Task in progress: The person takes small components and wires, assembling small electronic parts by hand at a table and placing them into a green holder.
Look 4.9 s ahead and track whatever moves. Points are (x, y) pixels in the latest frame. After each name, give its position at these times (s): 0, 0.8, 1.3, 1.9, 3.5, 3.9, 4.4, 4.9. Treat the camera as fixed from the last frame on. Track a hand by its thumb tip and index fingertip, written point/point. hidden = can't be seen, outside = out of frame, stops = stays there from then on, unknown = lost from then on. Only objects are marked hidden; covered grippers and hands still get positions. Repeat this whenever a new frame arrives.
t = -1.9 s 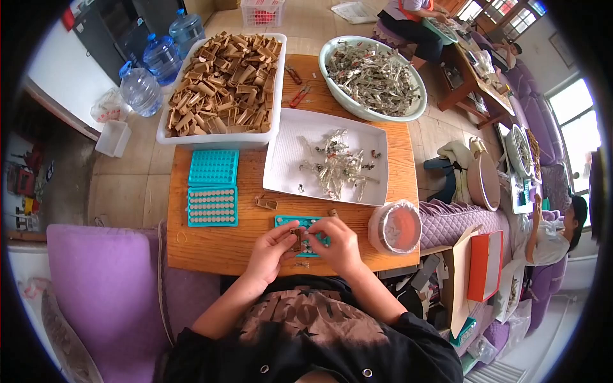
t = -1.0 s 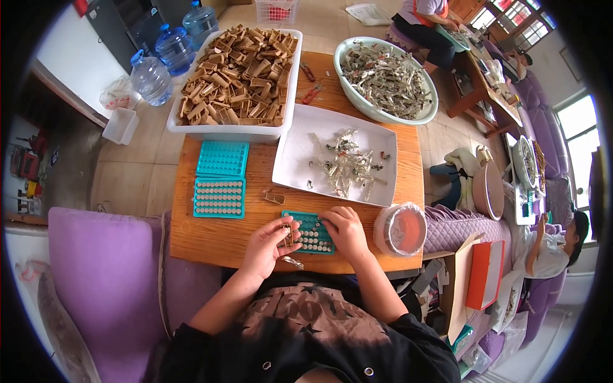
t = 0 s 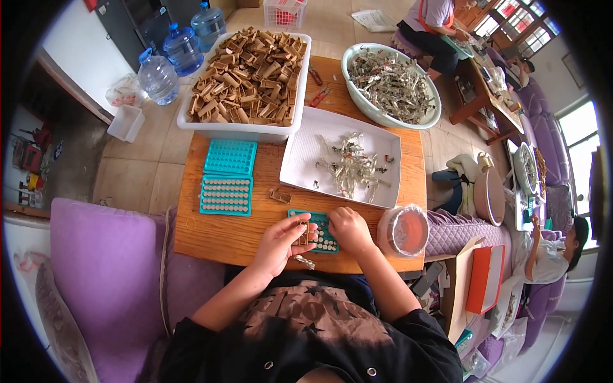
brown cork-shaped casing half: (303, 234) (299, 236) (305, 236) (300, 232) (309, 225) (316, 219) (328, 184) (314, 196)
LED wire bundle with switch: (305, 260) (301, 260) (304, 260) hidden hidden hidden hidden (322, 219)
left hand: (301, 226)/(308, 217) (298, 227)/(305, 217) (304, 232)/(310, 223) (303, 236)/(305, 220) (303, 226)/(311, 213) (310, 219)/(317, 206) (320, 186)/(329, 175) (305, 193)/(315, 178)
right hand: (333, 222)/(334, 219) (330, 235)/(332, 231) (315, 233)/(317, 227) (308, 233)/(311, 227) (316, 220)/(304, 209) (322, 212)/(309, 199) (336, 180)/(323, 169) (327, 204)/(324, 188)

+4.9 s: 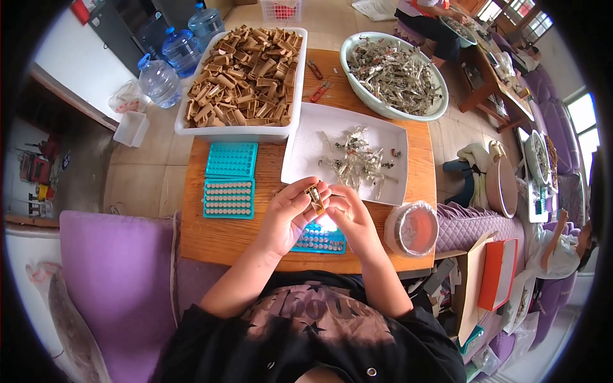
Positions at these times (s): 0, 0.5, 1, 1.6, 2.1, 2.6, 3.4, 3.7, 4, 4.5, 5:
brown cork-shaped casing half: (315, 198) (312, 203) (285, 206) (258, 216) (288, 215) (313, 222) (310, 224) (313, 229) (305, 233) (303, 231) (302, 228)
LED wire bundle with switch: (325, 222) (319, 231) (300, 234) (273, 242) (303, 247) (313, 242) (327, 234) hidden hidden hidden (334, 238)
brown casing cover half: hidden hidden hidden hidden (303, 198) (328, 217) (314, 223) (316, 228) (308, 232) (305, 229) (303, 226)
left hand: (306, 196)/(315, 179) (300, 199)/(310, 182) (274, 205)/(281, 191) (247, 214)/(251, 199) (275, 212)/(283, 197) (304, 219)/(311, 206) (315, 230)/(314, 207) (320, 237)/(322, 217) (320, 237)/(319, 221) (319, 238)/(317, 223) (302, 233)/(302, 219)
right hand: (329, 206)/(327, 189) (322, 227)/(329, 194) (307, 206)/(306, 185) (276, 106)/(264, 105) (308, 213)/(314, 203) (323, 230)/(330, 206) (312, 233)/(320, 216) (312, 240)/(313, 226) (319, 238)/(320, 215) (307, 241)/(308, 217) (321, 239)/(316, 224)

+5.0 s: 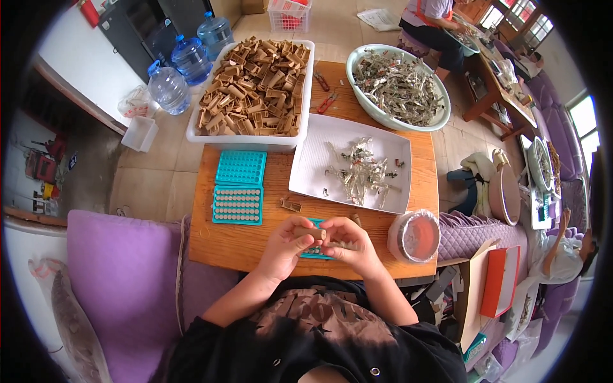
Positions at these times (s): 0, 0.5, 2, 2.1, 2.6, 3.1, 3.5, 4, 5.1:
brown cork-shaped casing half: (308, 235) (317, 244) (297, 245) (295, 245) (301, 241) (342, 235) (339, 238) (322, 240) (462, 217)
LED wire bundle with switch: (339, 244) (344, 231) (295, 271) (294, 271) (296, 271) (327, 264) (328, 268) hidden hidden
brown casing cover half: (309, 233) (318, 243) (297, 243) (296, 243) (302, 239) (344, 235) (341, 238) (325, 240) (462, 216)
left hand: (308, 239)/(309, 226) (324, 253)/(325, 234) (295, 254)/(296, 264) (296, 253)/(297, 266) (306, 245)/(304, 260) (341, 231)/(355, 232) (334, 230)/(350, 233) (320, 233)/(332, 238) (325, 237)/(339, 234)
right hand: (326, 245)/(322, 231) (319, 249)/(317, 228) (405, 230)/(407, 231) (406, 233)/(406, 233) (413, 233)/(413, 227) (388, 226)/(393, 221) (357, 238)/(359, 233) (335, 237)/(337, 233) (463, 223)/(462, 219)

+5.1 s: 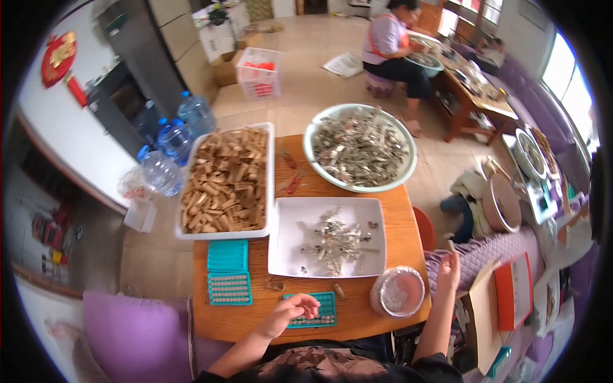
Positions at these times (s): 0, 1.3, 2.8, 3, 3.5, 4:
brown cork-shaped casing half: hidden hidden hidden hidden (229, 213) (278, 288)
LED wire bundle with switch: hidden hidden (324, 224) (327, 230) (327, 251) (325, 301)
left hand: (301, 311)/(315, 305) (228, 212)/(225, 206) (230, 212)/(230, 211) (230, 215)/(230, 213) (225, 212)/(226, 207) (274, 280)/(280, 286)
right hand: (454, 252)/(452, 249) (433, 232)/(430, 233) (328, 209)/(329, 210) (334, 218)/(334, 219) (334, 238)/(333, 240) (324, 284)/(325, 293)

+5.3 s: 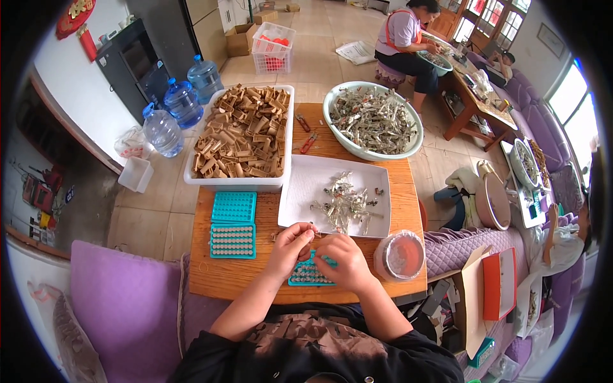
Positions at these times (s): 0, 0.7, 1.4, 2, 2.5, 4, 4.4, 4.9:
brown cork-shaped casing half: (305, 252) (296, 253) (287, 255) (285, 253) (295, 262) (299, 263) stops
LED wire bundle with switch: (317, 236) (314, 232) (312, 240) (314, 242) (314, 242) (304, 265) (308, 266) (319, 296)
left hand: (311, 231)/(316, 233) (311, 237)/(309, 233) (287, 241)/(292, 245) (280, 236)/(287, 245) (291, 245)/(299, 245) (305, 276)/(296, 257) (310, 280)/(302, 261) (306, 273)/(303, 257)
right hand: (319, 258)/(323, 255) (320, 249)/(322, 241) (317, 248)/(320, 241) (318, 248)/(320, 244) (318, 250)/(320, 245) (308, 272)/(311, 270) (314, 274)/(316, 274) (312, 270)/(317, 268)

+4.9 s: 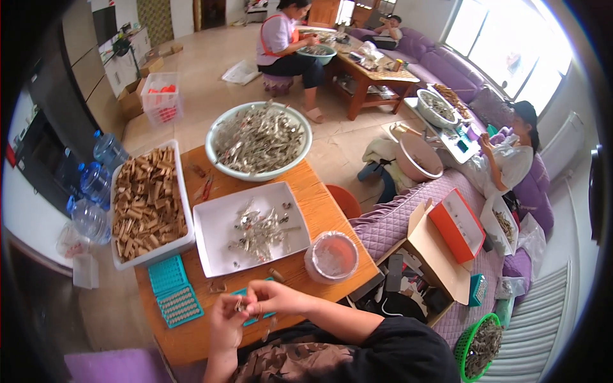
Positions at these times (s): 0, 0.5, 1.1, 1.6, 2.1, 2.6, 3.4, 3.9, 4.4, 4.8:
brown cork-shaped casing half: (239, 306) (246, 282) (247, 287) (242, 294) (235, 292) (210, 302) (211, 305) (216, 304) stops
LED wire bundle with switch: (268, 327) (249, 305) hidden hidden hidden (234, 307) (233, 314) (239, 313) stops
left hand: (246, 312)/(237, 299) (244, 285)/(238, 271) (240, 281)/(241, 277) (237, 290)/(235, 284) (231, 293)/(227, 282) (203, 300)/(200, 290) (205, 302)/(201, 293) (210, 303)/(207, 293) stops
right hand: (249, 308)/(254, 303) (253, 294)/(251, 269) (256, 289)/(249, 268) (249, 301)/(242, 277) (245, 306)/(240, 292) (257, 308)/(251, 297) (263, 304)/(257, 298) (264, 306)/(255, 300) (268, 304)/(256, 298) (262, 305)/(252, 300)

